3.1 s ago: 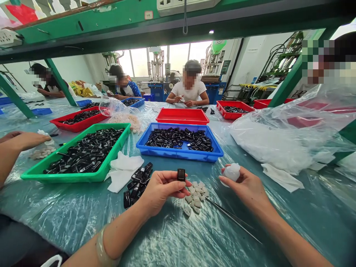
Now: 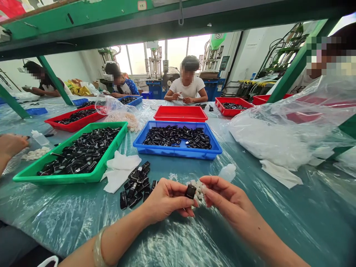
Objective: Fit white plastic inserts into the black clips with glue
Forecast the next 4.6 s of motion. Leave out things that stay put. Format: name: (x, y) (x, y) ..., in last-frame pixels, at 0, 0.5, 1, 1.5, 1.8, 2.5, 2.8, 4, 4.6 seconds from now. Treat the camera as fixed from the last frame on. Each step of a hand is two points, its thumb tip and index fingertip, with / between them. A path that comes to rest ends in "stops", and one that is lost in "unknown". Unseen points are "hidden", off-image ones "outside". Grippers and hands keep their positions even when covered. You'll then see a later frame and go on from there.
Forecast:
black plastic clip: (191, 191) (195, 200) (194, 201) (193, 202) (192, 203) (171, 168) (174, 169) (185, 182) (188, 191)
white plastic insert: (202, 188) (200, 193) (197, 194) (196, 196) (195, 197) (171, 163) (174, 165) hidden hidden
left hand: (199, 201)/(202, 203) (203, 212)/(204, 212) (201, 213)/(203, 214) (198, 213)/(200, 217) (197, 214)/(199, 218) (178, 171)/(179, 171) (179, 172)/(181, 175) (190, 190)/(193, 190) (196, 199)/(197, 200)
right hand: (204, 187)/(199, 183) (203, 194)/(201, 196) (202, 199)/(193, 196) (200, 200)/(193, 204) (198, 202)/(191, 206) (189, 196)/(182, 200) (186, 195)/(179, 198) (194, 202)/(186, 203) (199, 192)/(196, 202)

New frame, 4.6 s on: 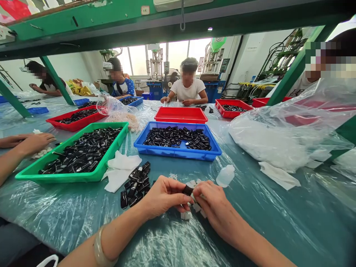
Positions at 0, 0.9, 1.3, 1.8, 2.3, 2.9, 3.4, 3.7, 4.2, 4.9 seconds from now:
black plastic clip: (188, 191) (193, 207) (192, 211) (192, 212) (192, 210) (190, 193) (190, 191) (190, 194) (185, 193) hidden
white plastic insert: (194, 197) (198, 202) (198, 209) (197, 209) (196, 207) hidden hidden hidden hidden hidden
left hand: (195, 199)/(196, 200) (198, 217)/(202, 219) (195, 223)/(201, 226) (194, 223)/(200, 224) (195, 218)/(199, 223) (194, 205)/(200, 200) (185, 196)/(198, 195) (192, 196)/(200, 197) (190, 187)/(189, 197) (144, 158)/(142, 153)
right hand: (198, 193)/(196, 202) (200, 200)/(205, 210) (198, 206)/(201, 210) (196, 205)/(196, 208) (196, 202)/(195, 206) (201, 188)/(194, 180) (200, 196)/(191, 180) (189, 209)/(189, 182) (189, 208)/(190, 184) (191, 206)/(186, 188)

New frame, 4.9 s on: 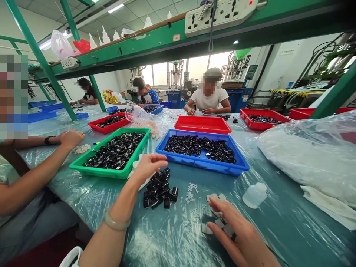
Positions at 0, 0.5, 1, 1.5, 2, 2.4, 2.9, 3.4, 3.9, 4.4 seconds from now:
black plastic clip: (175, 194) (177, 190) (204, 211) (210, 211) (207, 204) (208, 208) (210, 212) (213, 218) (213, 221) (212, 222)
metal tweezers: hidden (278, 254) (278, 254) (262, 243) (250, 235) (256, 248) (251, 200) (269, 207) (268, 211) (272, 223)
left hand: (166, 163)/(164, 159) (180, 196)/(180, 190) (209, 203)/(201, 199) (216, 212)/(211, 202) (215, 206)/(210, 200) (216, 212)/(212, 205) (217, 216)/(214, 210) (219, 221)/(223, 219) (218, 223)/(225, 225) (218, 224)/(224, 229)
right hand: (214, 219)/(208, 199) (214, 218)/(207, 199) (210, 225)/(204, 201) (216, 228)/(208, 214) (268, 244)/(262, 250) (270, 244)/(256, 244) (241, 210)/(235, 203) (238, 204)/(235, 201) (237, 211)/(234, 205) (236, 218)/(231, 219)

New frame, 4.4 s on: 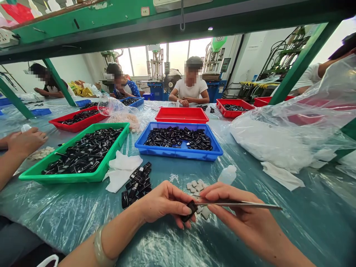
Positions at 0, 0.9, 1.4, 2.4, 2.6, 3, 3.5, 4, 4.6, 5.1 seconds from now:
black plastic clip: (189, 211) (188, 207) (189, 213) (188, 208) (189, 207) (190, 201) (192, 206) (192, 209) (196, 220) (190, 204)
metal tweezers: (238, 205) (245, 213) (243, 203) (256, 224) (250, 210) (242, 194) (226, 210) (229, 206) (228, 205) (237, 188)
white plastic insert: hidden hidden hidden (195, 200) (195, 199) (193, 198) (199, 208) (199, 210) (201, 207) hidden
left hand: (195, 211)/(200, 214) (193, 207)/(199, 208) (193, 214)/(200, 215) (193, 207)/(198, 209) (194, 208)/(198, 206) (198, 210)/(197, 201) (201, 216)/(202, 207) (200, 217)/(202, 208) (202, 235)/(210, 222) (199, 206)/(198, 201)
right hand: (210, 203)/(206, 205) (215, 204)/(206, 208) (214, 202)/(209, 205) (217, 210)/(205, 214) (217, 204)/(206, 205) (223, 191)/(213, 199) (197, 209)/(201, 218) (198, 208)/(206, 219) (201, 206)/(206, 217) (223, 176)/(212, 194)

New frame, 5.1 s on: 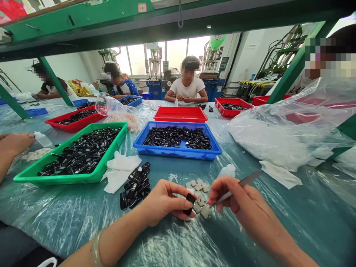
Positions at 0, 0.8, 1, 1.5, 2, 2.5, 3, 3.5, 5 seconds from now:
black plastic clip: (189, 204) (197, 220) (198, 222) (198, 223) (198, 223) (199, 228) (199, 229) (199, 228) (191, 204)
metal tweezers: (236, 188) (225, 189) (220, 192) (218, 192) (218, 193) (219, 195) (218, 196) (218, 195) (229, 197)
left hand: (198, 206)/(197, 200) (205, 212)/(202, 213) (207, 216)/(204, 217) (209, 216)/(202, 217) (206, 217)/(203, 218) (208, 221)/(205, 221) (210, 223)/(206, 223) (210, 223)/(205, 222) (198, 200)/(197, 198)
right hand: (222, 176)/(211, 193) (214, 174)/(213, 188) (210, 177)/(210, 193) (206, 178)/(205, 192) (206, 179)/(205, 194) (208, 178)/(207, 192) (206, 178)/(206, 192) (206, 179)/(207, 195) (217, 186)/(223, 200)

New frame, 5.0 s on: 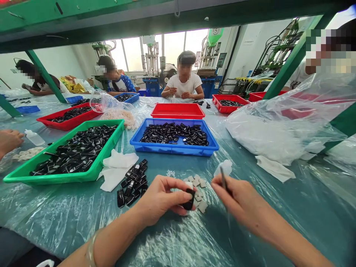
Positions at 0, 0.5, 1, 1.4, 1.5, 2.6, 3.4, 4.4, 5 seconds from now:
black plastic clip: (188, 200) (169, 169) (183, 176) (194, 208) (194, 209) (198, 221) (198, 222) (197, 221) (199, 219)
metal tweezers: (226, 191) (236, 232) (225, 211) (234, 173) (235, 173) (223, 185) (220, 187) (223, 185) (223, 221)
white plastic insert: hidden (167, 156) (181, 162) (197, 192) (196, 193) (201, 202) stops
left hand: (196, 196)/(195, 193) (171, 160)/(175, 159) (186, 168)/(188, 167) (199, 199)/(202, 198) (200, 201)/(204, 201) (206, 213)/(206, 211) (208, 214)/(206, 215) (207, 213)/(207, 213) (208, 218)/(207, 212)
right hand: (214, 181)/(220, 195) (215, 200)/(217, 209) (214, 185)/(220, 197) (230, 168)/(229, 157) (232, 165)/(231, 160) (212, 179)/(216, 182) (211, 178)/(214, 184) (215, 176)/(217, 179) (215, 202)/(214, 205)

